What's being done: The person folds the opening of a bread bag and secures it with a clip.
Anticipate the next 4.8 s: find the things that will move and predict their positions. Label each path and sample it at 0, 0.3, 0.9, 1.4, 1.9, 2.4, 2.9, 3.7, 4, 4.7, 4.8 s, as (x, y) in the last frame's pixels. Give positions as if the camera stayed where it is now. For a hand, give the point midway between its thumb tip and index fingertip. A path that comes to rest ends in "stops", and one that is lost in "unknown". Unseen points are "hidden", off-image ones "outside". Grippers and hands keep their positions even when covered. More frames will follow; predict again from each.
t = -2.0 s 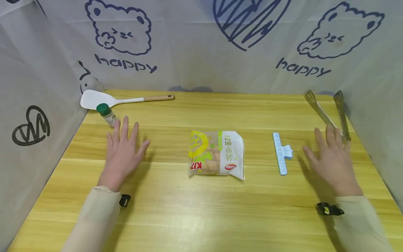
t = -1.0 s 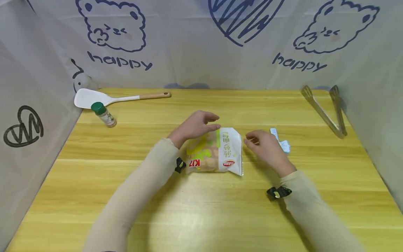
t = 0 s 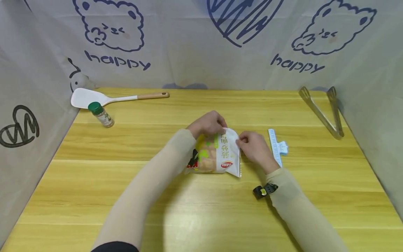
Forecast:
bread bag, clear and white with yellow print: (214, 151) (217, 150) (221, 149) (225, 149) (227, 150) stops
left hand: (223, 131) (225, 129) (229, 126) (230, 123) (230, 123) stops
right hand: (234, 140) (237, 137) (240, 131) (242, 129) stops

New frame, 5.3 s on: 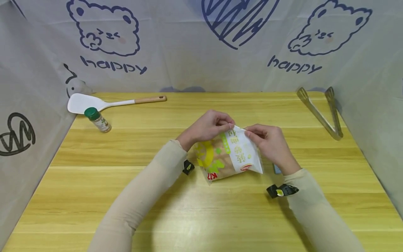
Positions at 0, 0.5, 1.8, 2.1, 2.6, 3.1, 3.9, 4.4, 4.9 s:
light blue bag clip: (276, 152) (276, 152) (276, 151) (281, 150) (282, 144) (277, 144) (273, 149) stops
right hand: (241, 131) (241, 131) (276, 148) (278, 146) (278, 136) (275, 138) (272, 142) stops

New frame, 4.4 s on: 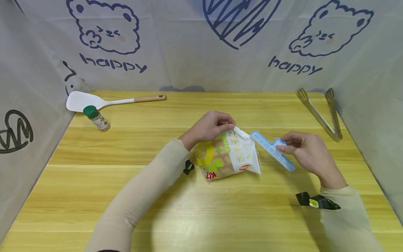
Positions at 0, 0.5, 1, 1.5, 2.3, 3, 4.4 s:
light blue bag clip: (275, 150) (275, 151) (273, 150) (273, 151) (267, 148) (266, 148) (265, 145)
right hand: (272, 143) (273, 144) (271, 144) (270, 144) (265, 141) (263, 139) (263, 137)

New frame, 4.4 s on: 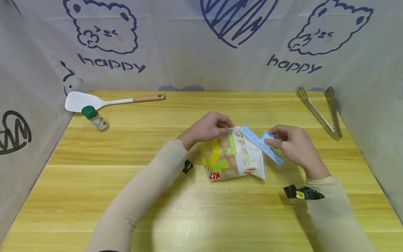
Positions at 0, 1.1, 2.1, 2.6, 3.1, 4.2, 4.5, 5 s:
light blue bag clip: (264, 144) (260, 142) (255, 137) (254, 136) (253, 135) stops
right hand: (262, 137) (259, 134) (254, 129) (252, 129) stops

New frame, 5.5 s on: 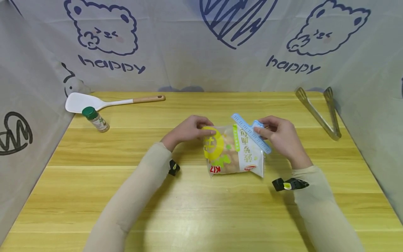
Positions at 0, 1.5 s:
bread bag, clear and white with yellow print: (234, 150) (218, 146)
light blue bag clip: (253, 132) (236, 131)
left hand: (213, 130) (192, 127)
right hand: (252, 125) (237, 123)

